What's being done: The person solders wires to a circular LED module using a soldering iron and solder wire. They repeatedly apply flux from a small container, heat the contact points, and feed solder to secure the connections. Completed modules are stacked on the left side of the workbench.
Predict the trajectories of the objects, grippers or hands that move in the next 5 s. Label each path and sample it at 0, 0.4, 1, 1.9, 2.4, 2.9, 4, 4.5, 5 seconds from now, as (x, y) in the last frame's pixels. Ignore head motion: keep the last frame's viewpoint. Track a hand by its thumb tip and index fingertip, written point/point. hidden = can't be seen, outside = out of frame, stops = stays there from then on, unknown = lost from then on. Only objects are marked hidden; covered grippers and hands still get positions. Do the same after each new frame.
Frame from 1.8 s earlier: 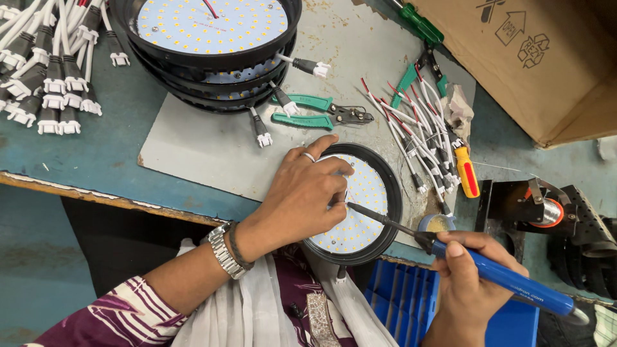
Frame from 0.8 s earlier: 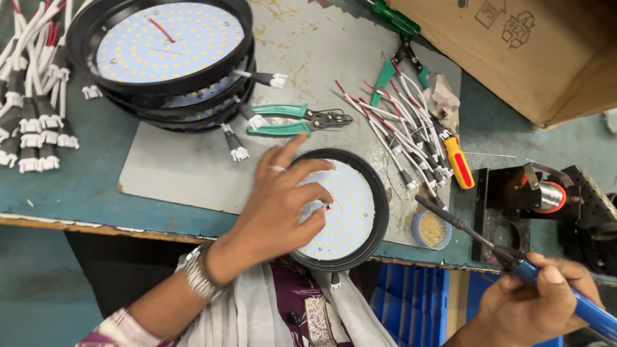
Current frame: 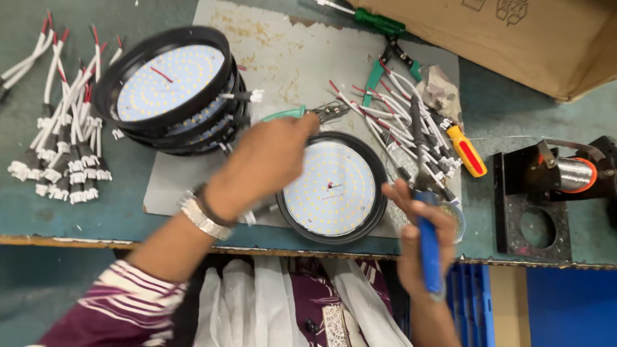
blue soldering iron: (424, 198) (407, 227) (423, 204) (524, 226) (442, 186) (401, 182) (392, 183) (429, 188) (533, 231)
round LED module in black housing: (332, 187) (331, 197) (329, 206) (331, 202) (329, 199) (333, 201) stops
small blue flux cup: (453, 224) (453, 224) (453, 224) (456, 223) (384, 217) (354, 209) (345, 205) (368, 206) (461, 221)
left hand: (295, 149)/(308, 133) (319, 204)/(330, 192) (329, 214)/(329, 211) (332, 211)/(324, 209) (328, 207)/(326, 207) (326, 208)/(329, 208) (327, 207)/(326, 209) (327, 203)/(325, 204) (323, 205)/(317, 211)
right hand: (411, 233)/(418, 210) (381, 252)/(395, 235) (380, 231)/(414, 214) (438, 229)/(506, 228) (376, 237)/(429, 204) (356, 230)/(386, 194) (347, 228)/(376, 198) (370, 230)/(415, 202) (446, 233)/(511, 230)

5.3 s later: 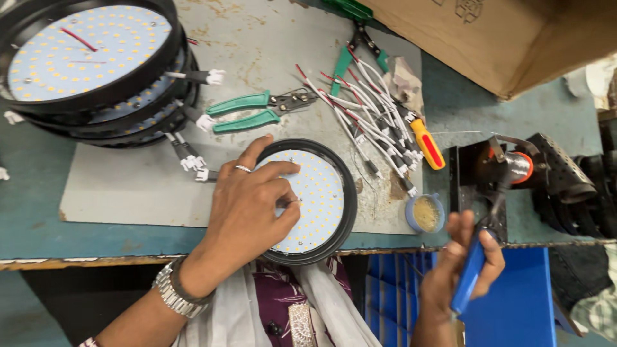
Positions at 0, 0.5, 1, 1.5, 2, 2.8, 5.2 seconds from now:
blue soldering iron: (485, 239) (482, 276) (480, 275) (479, 274) (485, 267) (420, 228) hidden
left hand: (292, 202)/(286, 208) (292, 205)/(287, 207) (292, 203)/(286, 207) (293, 202)/(287, 206) (292, 201)/(287, 206) (294, 202)/(286, 207) outside
right hand: (449, 242)/(485, 235) (499, 275)/(488, 273) (490, 269)/(485, 270) (488, 268)/(482, 270) (507, 265)/(505, 263) (417, 215)/(415, 214) unknown

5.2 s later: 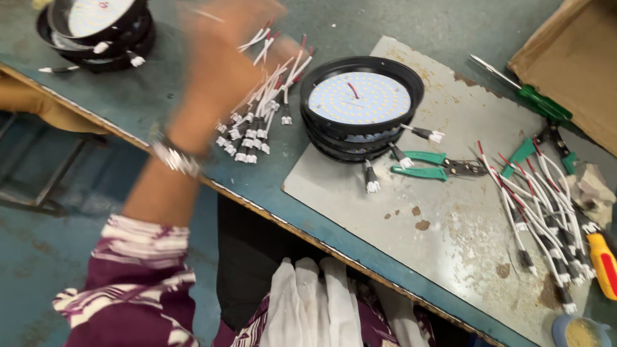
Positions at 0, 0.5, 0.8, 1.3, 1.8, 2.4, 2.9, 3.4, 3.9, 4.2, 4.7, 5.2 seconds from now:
blue soldering iron: hidden outside outside (493, 295) (500, 291) (500, 289) (508, 289) (520, 267) (525, 267) (525, 265) (511, 271) (509, 271)
round LED module in black housing: (361, 96) (440, 121) (440, 281) (426, 279) (424, 277) (425, 278) (431, 279) (437, 257) (433, 253) (433, 255) stops
left hand: (281, 61)/(264, 30) (415, 184)/(430, 159) (390, 322)/(416, 315) (409, 276)/(422, 252) (420, 269)/(408, 255) (419, 270)/(411, 256) (419, 270)/(412, 266) (434, 246)/(423, 241) (424, 233)/(423, 217) (426, 247)/(426, 246) (429, 255)/(431, 252) (418, 258)/(414, 255)

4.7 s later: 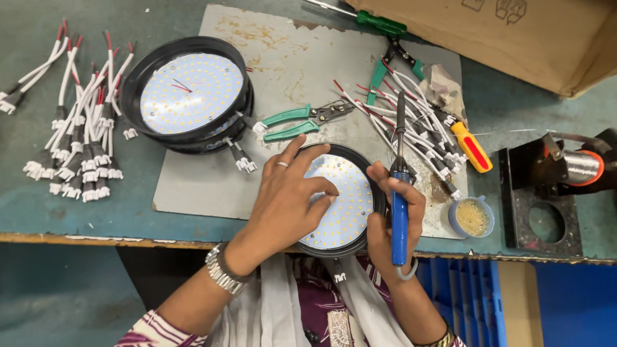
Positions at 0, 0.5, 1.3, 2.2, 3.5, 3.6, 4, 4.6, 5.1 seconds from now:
blue soldering iron: (400, 181) (398, 183) (487, 208) (451, 210) (458, 193) (459, 193) (449, 190) (449, 197) (467, 200)
left hand: (330, 200)/(332, 196) (322, 207)/(320, 205) stops
right hand: (377, 214)/(391, 185) (376, 215)/(391, 186) (474, 242)/(504, 213) (430, 196)/(429, 191) (442, 183)/(436, 178) (446, 181)/(440, 178) (433, 180)/(427, 177) (428, 187)/(424, 182) (454, 187)/(451, 183)

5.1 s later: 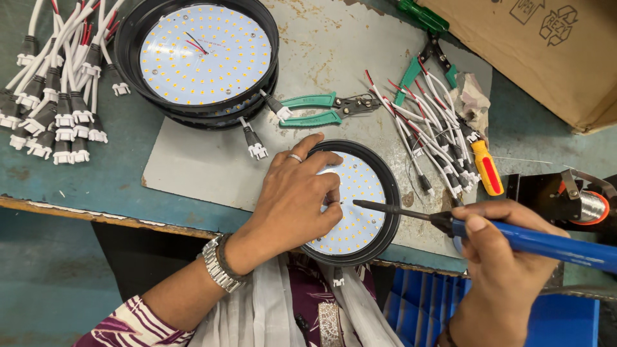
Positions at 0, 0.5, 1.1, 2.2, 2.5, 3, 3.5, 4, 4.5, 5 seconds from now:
blue soldering iron: (482, 231) (466, 226) (476, 228) (476, 226) (430, 186) (382, 208) (388, 207) (391, 196) (402, 203) (511, 270)
round LED module in black housing: (339, 202) (339, 202) (340, 202) (318, 200) (328, 187) (343, 213) (339, 216) (339, 205) (337, 207) (328, 212)
left hand: (331, 205)/(326, 208) (332, 205)/(325, 207) (331, 205)/(324, 207) (287, 218)/(271, 197) (323, 137)/(354, 123) (323, 214)/(339, 208) (334, 219)/(332, 213) (329, 206)/(332, 199) (342, 218)/(337, 210) (324, 220)/(321, 217)
right hand: (473, 216)/(467, 210) (450, 211)/(445, 204) (469, 212)/(462, 210) (485, 253)/(482, 219) (400, 210)/(427, 182) (376, 233)/(375, 206) (380, 238)/(380, 208) (379, 227)/(382, 196) (380, 230)/(399, 205) (447, 269)/(491, 271)

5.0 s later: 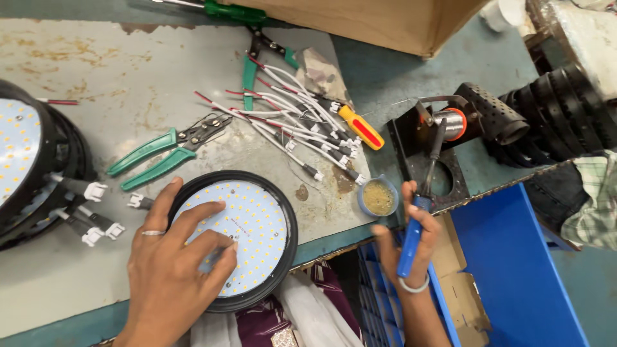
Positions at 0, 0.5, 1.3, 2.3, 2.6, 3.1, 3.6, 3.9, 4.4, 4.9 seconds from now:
blue soldering iron: (422, 202) (409, 199) (302, 184) (344, 178) (310, 185) (306, 187) (328, 181) (411, 178) (452, 196) (460, 236)
round LED module in black housing: (231, 240) (235, 235) (234, 229) (236, 229) (236, 230) (238, 229) (237, 229) (238, 229) (240, 230) (236, 234)
small blue flux cup: (378, 198) (344, 224) (263, 224) (296, 214) (271, 225) (268, 228) (285, 219) (354, 198) (401, 195) (393, 199)
left hand: (231, 250)/(226, 249) (231, 244)/(229, 241) (234, 237)/(228, 233) (234, 238)/(232, 234) (234, 240)/(229, 235) (236, 237)/(231, 232) (235, 238)/(229, 234) (234, 236)/(229, 237) (233, 234)/(228, 239) (230, 240)/(224, 241)
right hand: (375, 229)/(408, 212) (331, 253)/(383, 223) (274, 251)/(285, 213) (297, 242)/(328, 204) (277, 251)/(297, 211) (276, 255)/(292, 216) (290, 247)/(317, 207) (342, 225)/(393, 194) (389, 215)/(437, 201) (470, 269)/(476, 237)

